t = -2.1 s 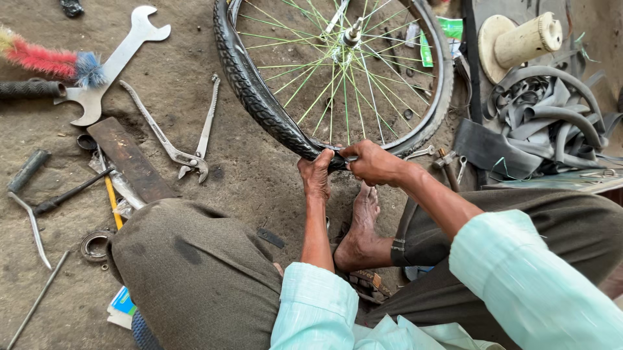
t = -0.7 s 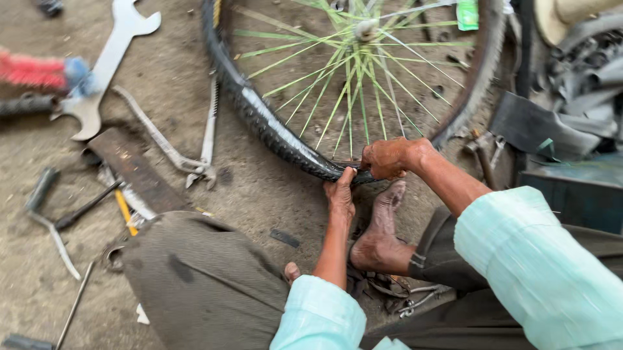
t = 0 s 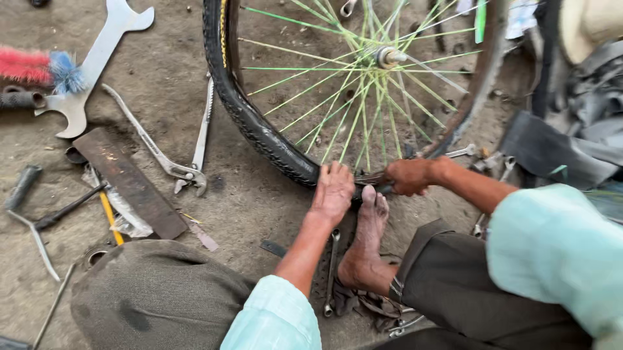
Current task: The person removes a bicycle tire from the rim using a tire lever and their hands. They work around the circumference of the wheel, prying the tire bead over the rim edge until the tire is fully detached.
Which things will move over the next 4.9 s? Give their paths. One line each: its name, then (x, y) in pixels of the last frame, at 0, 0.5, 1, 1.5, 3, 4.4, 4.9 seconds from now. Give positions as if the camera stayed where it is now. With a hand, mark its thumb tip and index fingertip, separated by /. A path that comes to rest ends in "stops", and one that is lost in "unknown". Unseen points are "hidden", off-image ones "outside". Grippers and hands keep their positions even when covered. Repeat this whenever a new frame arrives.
bicycle wheel with green spokes and black tire: (378, 56) (373, 60) (374, 58) (366, 70) (362, 69) (338, 77) (346, 81)
small metal tire lever: (380, 181) (364, 171) (387, 171) (421, 176) (431, 123) (435, 159) (434, 163)
left hand: (342, 188)/(342, 181) (236, 13)/outside outside/(224, 42) (214, 2)/(207, 35) (206, 1)/(208, 14) (341, 203)/(341, 212) (208, 54)/(213, 67)
right hand: (398, 188)/(388, 191) (395, 170)/(400, 175) (412, 172)/(383, 166) (431, 194)/(423, 176) (422, 152)/(423, 153) (452, 189)/(440, 159) (456, 196)/(440, 165)

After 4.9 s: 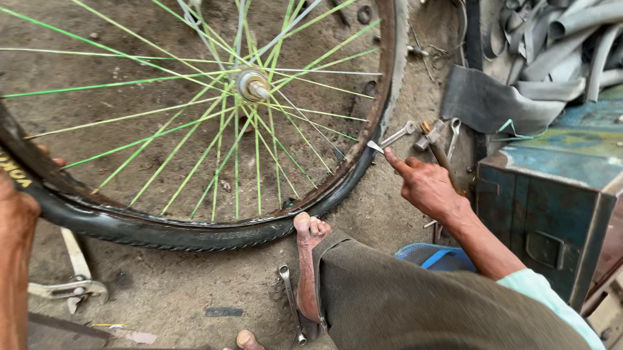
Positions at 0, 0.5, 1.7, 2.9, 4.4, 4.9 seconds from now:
bicycle wheel with green spokes and black tire: (249, 85) (253, 89) (240, 77) (250, 72) (271, 80) (261, 62)
small metal tire lever: (382, 151) (383, 151) (373, 144) (417, 95) (319, 109) (168, 169)
left hand: (41, 137)/(68, 140) (50, 168)/(49, 149) (33, 102)/(37, 108) (23, 126)/(28, 118) (22, 69)/(46, 119) (36, 102)/(88, 143)
right hand: (414, 182)/(389, 151) (411, 180)/(390, 154) (388, 159)/(391, 159) (436, 98)/(429, 96) (367, 118)/(369, 114) (183, 175)/(158, 163)

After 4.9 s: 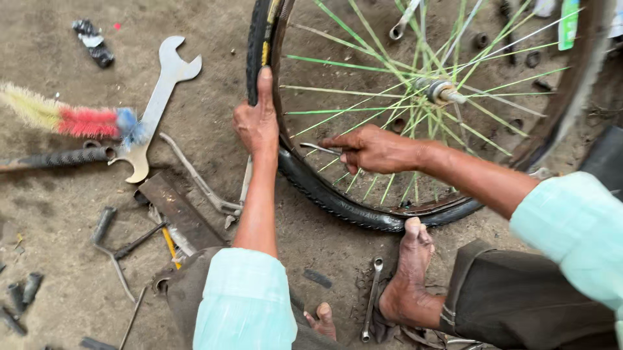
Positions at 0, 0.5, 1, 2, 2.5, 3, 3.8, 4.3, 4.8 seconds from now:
bicycle wheel with green spokes and black tire: (432, 90) (433, 93) (435, 89) (423, 91) (425, 92) (423, 95) (417, 84) (416, 87) (408, 89)
small metal tire lever: (326, 150) (313, 170) (289, 160) (347, 181) (336, 183) (309, 190) (307, 189) (356, 203) (341, 220)
left hand: (267, 72)/(264, 111) (267, 75)/(269, 114) (270, 90)/(279, 115) (260, 91)/(269, 111) (262, 94)/(271, 116) (261, 99)/(270, 112) (260, 123)/(279, 139) stops
right hand: (339, 158)/(317, 143) (315, 175)/(299, 156) (263, 190)/(296, 160) (353, 188)/(335, 175) (336, 189)/(316, 184) (295, 215)/(311, 184) (315, 227)/(313, 184) (364, 210)/(343, 194) (339, 238)/(338, 198)

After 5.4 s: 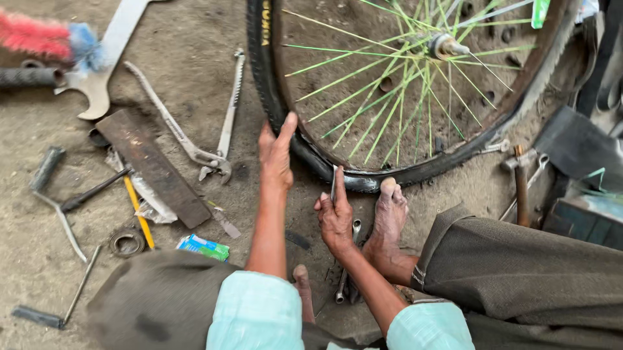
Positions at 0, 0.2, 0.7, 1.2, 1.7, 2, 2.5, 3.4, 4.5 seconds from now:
bicycle wheel with green spokes and black tire: (433, 45) (439, 34) (433, 41) (435, 37) (428, 41) (429, 41) (426, 46) (438, 49) (447, 56)
small metal tire lever: (333, 184) (335, 178) (335, 182) (336, 179) (335, 180) (336, 180) (336, 176) (334, 179) (377, 171)
left hand: (293, 117)/(289, 110) (304, 139)/(300, 124) (302, 134)/(295, 132) (308, 144)/(298, 134) (305, 141)/(295, 136) (304, 141)/(296, 138) (273, 106)/(289, 137) (280, 94)/(271, 106) (295, 112)/(310, 131)
right hand: (322, 196)/(341, 169) (326, 194)/(342, 168) (326, 197)/(342, 170) (328, 195)/(342, 170) (328, 193)/(341, 168) (329, 192)/(345, 167) (325, 190)/(344, 166) (322, 197)/(342, 172) (391, 179)/(391, 172)

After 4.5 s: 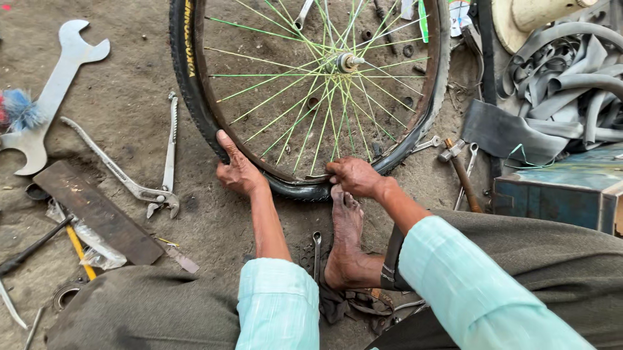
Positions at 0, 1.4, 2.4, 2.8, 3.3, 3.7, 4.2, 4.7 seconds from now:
bicycle wheel with green spokes and black tire: (340, 63) (346, 71) (340, 58) (329, 59) stops
small metal tire lever: (321, 176) (296, 174) (306, 159) (301, 168) (296, 177) (298, 179) (291, 177) (292, 193)
left hand: (222, 130)/(246, 148) (195, 19)/(185, 60) (185, 45)/(189, 90) (181, 45)/(193, 88) (178, 47)/(193, 91) (181, 48)/(194, 88) (198, 55)/(186, 78) (198, 53)/(189, 80)
right hand: (334, 180)/(334, 174) (303, 180)/(313, 180) (313, 161)/(309, 160) (307, 174)/(308, 164) (309, 188)/(302, 176) (312, 189)/(307, 182) (303, 185)/(305, 176) (309, 181)/(310, 175)

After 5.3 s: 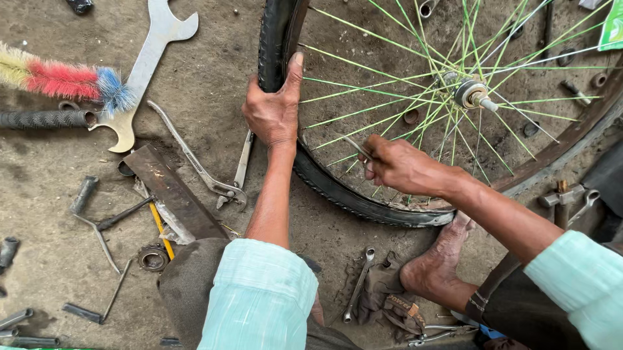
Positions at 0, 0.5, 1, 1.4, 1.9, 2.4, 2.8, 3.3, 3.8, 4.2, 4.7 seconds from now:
bicycle wheel with green spokes and black tire: (463, 91) (466, 95) (469, 99) (469, 110) (467, 97) (469, 90) (473, 94) (484, 100) (485, 101) (492, 93) (489, 94)
small metal tire lever: (359, 149) (342, 167) (312, 179) (308, 181) (304, 159) (311, 167) (392, 204) (380, 188) (381, 182) (382, 183) (439, 206)
left hand: (300, 63)/(285, 80) (304, 66)/(287, 80) (305, 71)/(287, 85) (314, 79)/(288, 88) (294, 75)/(284, 99) (292, 86)/(289, 118) (291, 76)/(283, 111) (300, 67)/(289, 107) (303, 70)/(296, 106) (307, 64)/(293, 94) (316, 61)/(298, 106)
right hand: (370, 159)/(359, 159) (344, 170)/(323, 158) (306, 194)/(318, 166) (297, 196)/(313, 166) (267, 193)/(303, 165) (292, 213)/(326, 172) (395, 209)/(390, 202) (389, 200)/(392, 192) (388, 198)/(386, 188) (393, 200)/(394, 192) (452, 209)/(450, 201)

